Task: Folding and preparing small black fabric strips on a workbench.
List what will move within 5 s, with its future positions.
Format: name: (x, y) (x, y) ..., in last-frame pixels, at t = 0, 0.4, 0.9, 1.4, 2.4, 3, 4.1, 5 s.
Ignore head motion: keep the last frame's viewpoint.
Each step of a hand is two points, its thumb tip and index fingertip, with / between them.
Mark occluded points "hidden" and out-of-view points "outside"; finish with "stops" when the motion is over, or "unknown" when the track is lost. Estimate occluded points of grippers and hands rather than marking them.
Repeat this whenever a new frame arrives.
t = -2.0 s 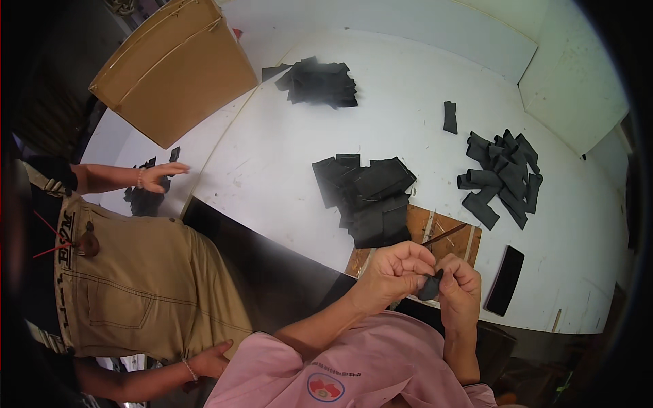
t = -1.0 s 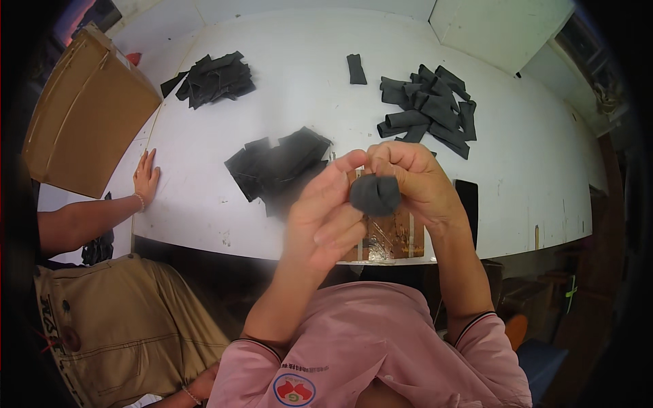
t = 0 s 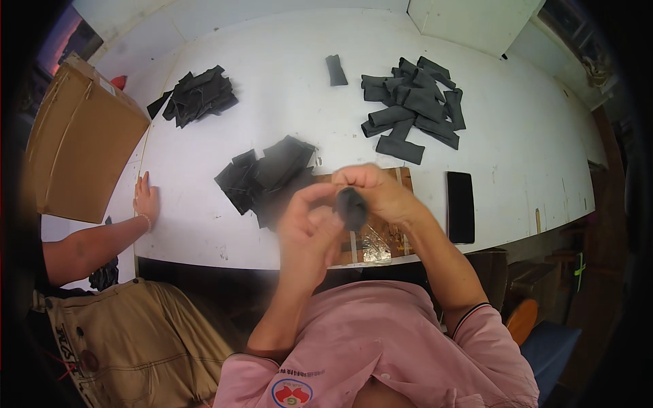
black fabric sleeve: (352, 208) (353, 199) (343, 198) (337, 200) (361, 208) (350, 208) (328, 210) (387, 127)
left hand: (339, 214)/(332, 191) (333, 202)/(332, 184) (326, 198)/(326, 199) (337, 211)/(336, 188) (343, 209)/(346, 195) (368, 211)/(362, 205) (303, 200)/(306, 188) (270, 171)/(262, 169)
right hand: (338, 192)/(345, 201) (349, 182)/(347, 188) (341, 222)/(357, 203) (344, 209)/(354, 203) (352, 216)/(352, 200) (347, 221)/(351, 210) (338, 219)/(360, 214) (370, 222)/(365, 236)

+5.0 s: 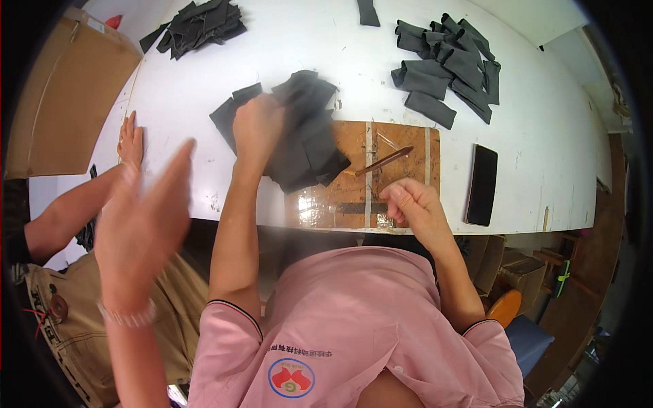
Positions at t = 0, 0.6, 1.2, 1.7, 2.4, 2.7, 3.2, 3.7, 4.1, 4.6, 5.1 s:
black fabric sleeve: (289, 102) (325, 161) (385, 208) (384, 198) (387, 205) (368, 196) (371, 199) (370, 204) (371, 191) (372, 219) (371, 248)
left hand: (281, 110)/(272, 107) (331, 183)/(317, 189) (335, 196)/(342, 194) (332, 194)/(331, 176) (361, 210)/(363, 204) (355, 205)/(354, 203) (365, 220)/(367, 216) (363, 216)/(364, 215) (351, 209)/(348, 204) (357, 217)/(363, 204) (355, 265)/(361, 233)
right hand: (396, 186)/(385, 200) (345, 203)/(348, 191) (387, 223)/(379, 212) (384, 210)/(399, 212) (403, 219)/(402, 206) (373, 243)/(386, 207) (375, 233)/(378, 217) (377, 227)/(382, 211) (376, 214)/(377, 205) (387, 222)/(379, 222) (382, 246)/(383, 246)

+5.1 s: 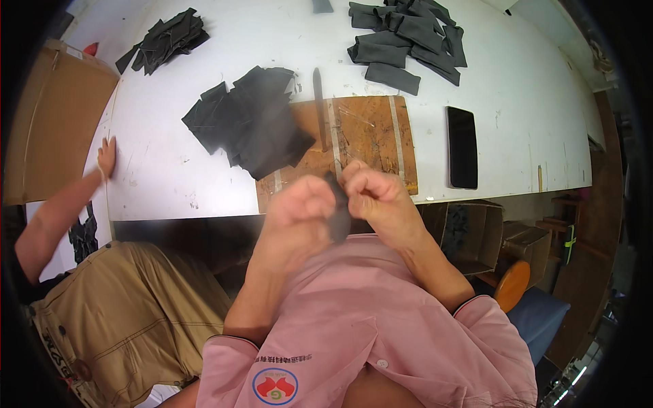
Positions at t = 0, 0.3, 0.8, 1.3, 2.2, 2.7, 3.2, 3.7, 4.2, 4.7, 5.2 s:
black fabric sleeve: (337, 207) (341, 182) (332, 179) (320, 191) (346, 126) (310, 127) (304, 128) (312, 114) (322, 124) (297, 125) (296, 130)
left hand: (321, 227)/(322, 191) (335, 202)/(317, 170) (321, 187)/(305, 170) (222, 131)/(320, 32) (321, 122)/(325, 93) (286, 101)/(280, 77) (283, 128)/(285, 122) (340, 107)/(337, 99) (321, 101)/(324, 85) (252, 90)/(265, 85) (251, 91)/(256, 86)
right hand: (347, 203)/(352, 207) (353, 189)/(357, 188) (349, 185)/(355, 186) (392, 108)/(399, 157) (326, 89)/(330, 115) (325, 104)/(327, 122) (316, 137)/(338, 130) (322, 132)/(330, 131) (319, 140)/(331, 135) (313, 136)/(335, 135) (309, 136)/(335, 135)

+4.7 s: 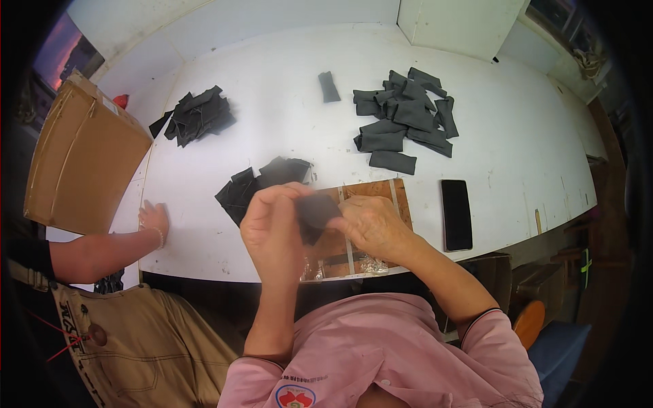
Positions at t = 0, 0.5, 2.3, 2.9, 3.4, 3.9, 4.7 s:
black fabric sleeve: (317, 210) (316, 214) (390, 100) stops
black fabric sleeve: hidden hidden (222, 192) (290, 241) (348, 239) (351, 241) (357, 238)
left hand: (285, 197)/(294, 195) (284, 199)/(288, 196) (199, 196)/(195, 193) (258, 251)/(265, 236) (318, 254)/(311, 243) (351, 255)/(345, 253) (334, 250)/(339, 251)
right hand: (330, 224)/(347, 221) (327, 225)/(346, 221) (331, 273)/(336, 271) (296, 271)/(301, 254) (342, 244)/(352, 244) (364, 248)/(364, 245) (368, 249)/(372, 248)

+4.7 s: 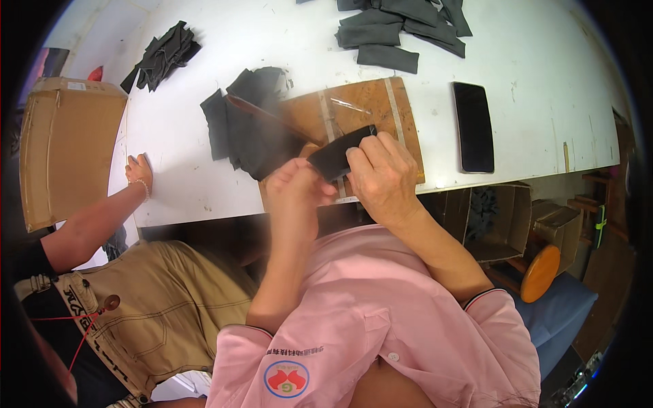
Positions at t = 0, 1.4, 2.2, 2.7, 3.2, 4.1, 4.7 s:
black fabric sleeve: (341, 153) (309, 164) (329, 175) (279, 167) (293, 121) (301, 119) (324, 115)
left hand: (313, 170)/(317, 170) (301, 185)/(295, 167) (324, 186)/(310, 152) (217, 176)/(211, 121) (261, 113)/(279, 85) (262, 138)/(257, 128) (284, 116)/(274, 86)
right hand: (356, 166)/(361, 165) (318, 180)/(313, 173) (332, 165)/(332, 166) (230, 128)/(268, 142) (287, 102)/(299, 124) (298, 142)/(325, 127) (301, 136)/(328, 130)

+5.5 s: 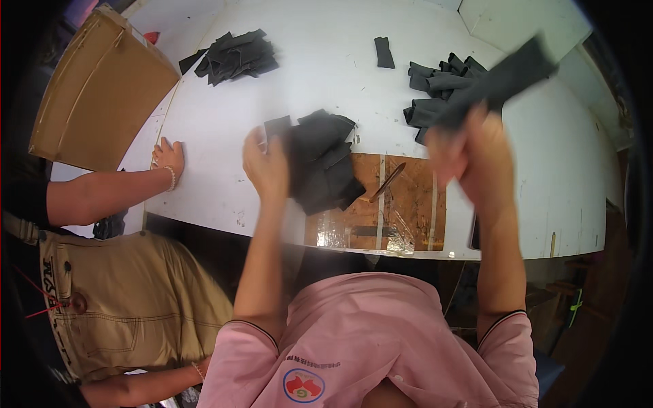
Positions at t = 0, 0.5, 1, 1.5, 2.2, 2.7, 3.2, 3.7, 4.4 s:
black fabric sleeve: (492, 89) (466, 105) stops
black fabric sleeve: (279, 135) (287, 150) (370, 218) (362, 217) (374, 235) (378, 241) (349, 213) (295, 232) (328, 212)
left hand: (274, 140)/(267, 136) (273, 164)/(267, 167) (348, 210)/(341, 208) (351, 194)/(356, 193) (356, 205)/(355, 197) (361, 243)/(366, 237) (320, 257)/(322, 253) (258, 253)/(257, 248) (297, 233)/(295, 231)
right hand: (455, 118)/(433, 154) (364, 235)/(371, 221) (368, 210)/(382, 217) (367, 210)/(374, 206) (374, 229)/(379, 219) (374, 247)/(379, 240) (354, 233)/(363, 217) (345, 208)/(344, 201) (404, 261)/(417, 244)

